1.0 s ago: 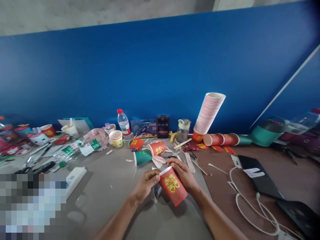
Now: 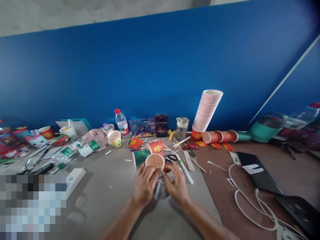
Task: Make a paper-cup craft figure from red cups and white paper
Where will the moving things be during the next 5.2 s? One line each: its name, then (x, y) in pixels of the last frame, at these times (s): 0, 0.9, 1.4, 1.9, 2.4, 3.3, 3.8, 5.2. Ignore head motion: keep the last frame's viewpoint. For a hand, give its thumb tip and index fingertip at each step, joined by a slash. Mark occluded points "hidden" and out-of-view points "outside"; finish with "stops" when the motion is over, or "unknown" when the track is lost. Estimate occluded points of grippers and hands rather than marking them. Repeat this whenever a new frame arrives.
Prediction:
red paper cup with gold characters: (155, 165) (155, 164) (155, 164) (155, 164) (156, 164) (154, 175) (144, 184) (144, 185)
left hand: (157, 175)/(163, 169) (157, 173)/(161, 169) (158, 174)/(162, 170) (156, 173)/(161, 168) (158, 174)/(162, 170) (144, 166)/(145, 166) (139, 167)/(140, 170) (142, 168)/(144, 172)
right hand: (165, 172)/(163, 174) (165, 172)/(163, 175) (165, 173)/(163, 176) (163, 173)/(161, 174) (164, 173)/(164, 177) (185, 155)/(184, 159) (176, 161)/(172, 159) (183, 152)/(180, 148)

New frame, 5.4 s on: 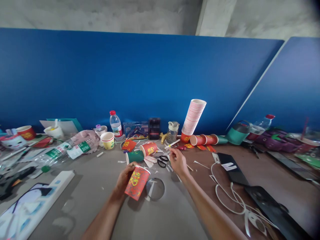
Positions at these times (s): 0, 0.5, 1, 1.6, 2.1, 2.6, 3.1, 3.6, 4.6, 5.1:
red paper cup with gold characters: (138, 183) (136, 182) (137, 181) (137, 181) (143, 183) (147, 183) (149, 184) stops
white bunny-ear paper cutout: (150, 161) (150, 161) (150, 161) (152, 160) (162, 158) (158, 158) (157, 159) stops
left hand: (135, 167)/(136, 170) (133, 166)/(134, 168) (134, 166)/(135, 169) (135, 165)/(135, 168) (141, 168)/(141, 171) (144, 168)/(143, 169) (147, 170)/(146, 171) stops
right hand: (172, 154)/(168, 152) (156, 169)/(152, 168) (152, 168)/(149, 166) (151, 168)/(150, 169) (163, 156)/(161, 153) (164, 155)/(164, 154) unknown

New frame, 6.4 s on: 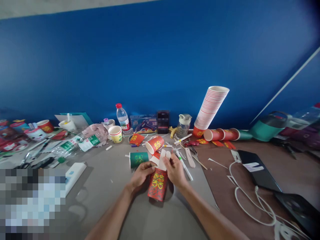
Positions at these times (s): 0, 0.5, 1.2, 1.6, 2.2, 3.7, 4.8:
red paper cup with gold characters: (158, 185) (159, 184) (157, 182) (156, 179) (157, 178) (149, 173) (153, 171)
white bunny-ear paper cutout: (164, 159) (163, 158) (161, 157) (157, 154) (157, 153) (147, 148) (149, 149)
red and white paper piece: (155, 158) (155, 158) hidden hidden hidden (160, 157) (164, 159)
left hand: (156, 169)/(156, 169) (156, 168)/(156, 169) (154, 166)/(154, 168) (152, 165)/(152, 165) (152, 164)/(152, 165) (143, 160)/(143, 159) (147, 161)/(146, 161)
right hand: (164, 157)/(165, 161) (166, 158)/(163, 163) (158, 164)/(155, 162) (166, 158)/(157, 165) (161, 161)/(158, 166) (166, 159)/(163, 160) (169, 158)/(167, 153)

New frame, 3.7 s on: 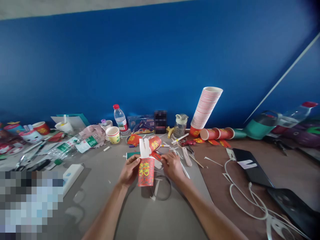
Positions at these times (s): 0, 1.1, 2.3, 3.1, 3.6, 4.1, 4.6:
red paper cup with gold characters: (146, 172) (150, 170) (152, 159) (145, 152) (149, 158) stops
white bunny-ear paper cutout: (145, 148) (146, 148) (135, 149) (128, 143) (138, 143) (137, 146) (139, 146)
red and white paper piece: (157, 157) (161, 159) hidden (163, 162) stops
right hand: (163, 158)/(161, 159) (166, 157)/(165, 153) (157, 165)/(156, 154) (173, 152)/(171, 148) (164, 158)/(162, 156) (166, 159)/(166, 156) (168, 158)/(167, 156)

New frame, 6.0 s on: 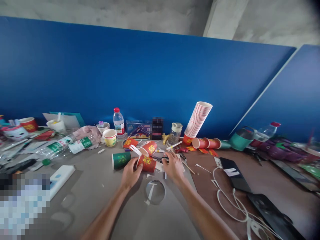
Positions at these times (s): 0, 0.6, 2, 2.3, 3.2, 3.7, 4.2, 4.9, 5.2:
red paper cup with gold characters: (147, 164) (147, 163) (150, 157) stops
thin roll of tape: (155, 192) (155, 192) (153, 162) (155, 161) (156, 174) (160, 170) (155, 172) (154, 168) (159, 178)
left hand: (140, 164)/(141, 160) (140, 163)/(141, 164) (145, 170)/(147, 156) (146, 171)/(150, 163) (152, 175)/(153, 164) (158, 183)/(159, 172) (147, 168)/(150, 174) (150, 171)/(152, 177) (150, 172)/(151, 180)
right hand: (164, 159)/(164, 154) (164, 154)/(161, 153) (154, 172)/(150, 172) (156, 171)/(153, 172) (162, 162)/(162, 167) (162, 160)/(162, 170) (160, 162)/(158, 164) (160, 163)/(157, 168) (163, 166)/(158, 172)

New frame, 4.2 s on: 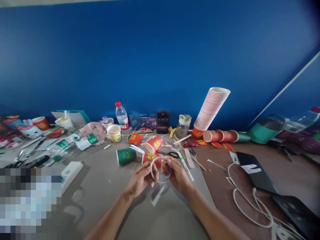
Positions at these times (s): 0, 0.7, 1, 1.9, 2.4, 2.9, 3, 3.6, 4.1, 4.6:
thin roll of tape: (161, 169) (160, 165) (166, 176) (164, 161) (161, 174) (162, 179) (162, 179) (161, 179) (163, 175) (161, 173)
left hand: (152, 167)/(155, 173) (155, 170)/(158, 176) (156, 170)/(157, 178) (153, 170)/(157, 158) (160, 173)/(159, 180) (160, 185)/(164, 187) (161, 186)/(165, 188) (160, 182)/(161, 187) (160, 174)/(162, 175) (159, 172)/(155, 178)
right hand: (167, 160)/(164, 162) (166, 161)/(163, 166) (170, 164)/(164, 170) (161, 172)/(160, 178) (166, 173)/(168, 180) (166, 166)/(171, 175) (165, 166)/(171, 175) (164, 168)/(171, 175) (168, 162)/(172, 171) (164, 165)/(171, 174)

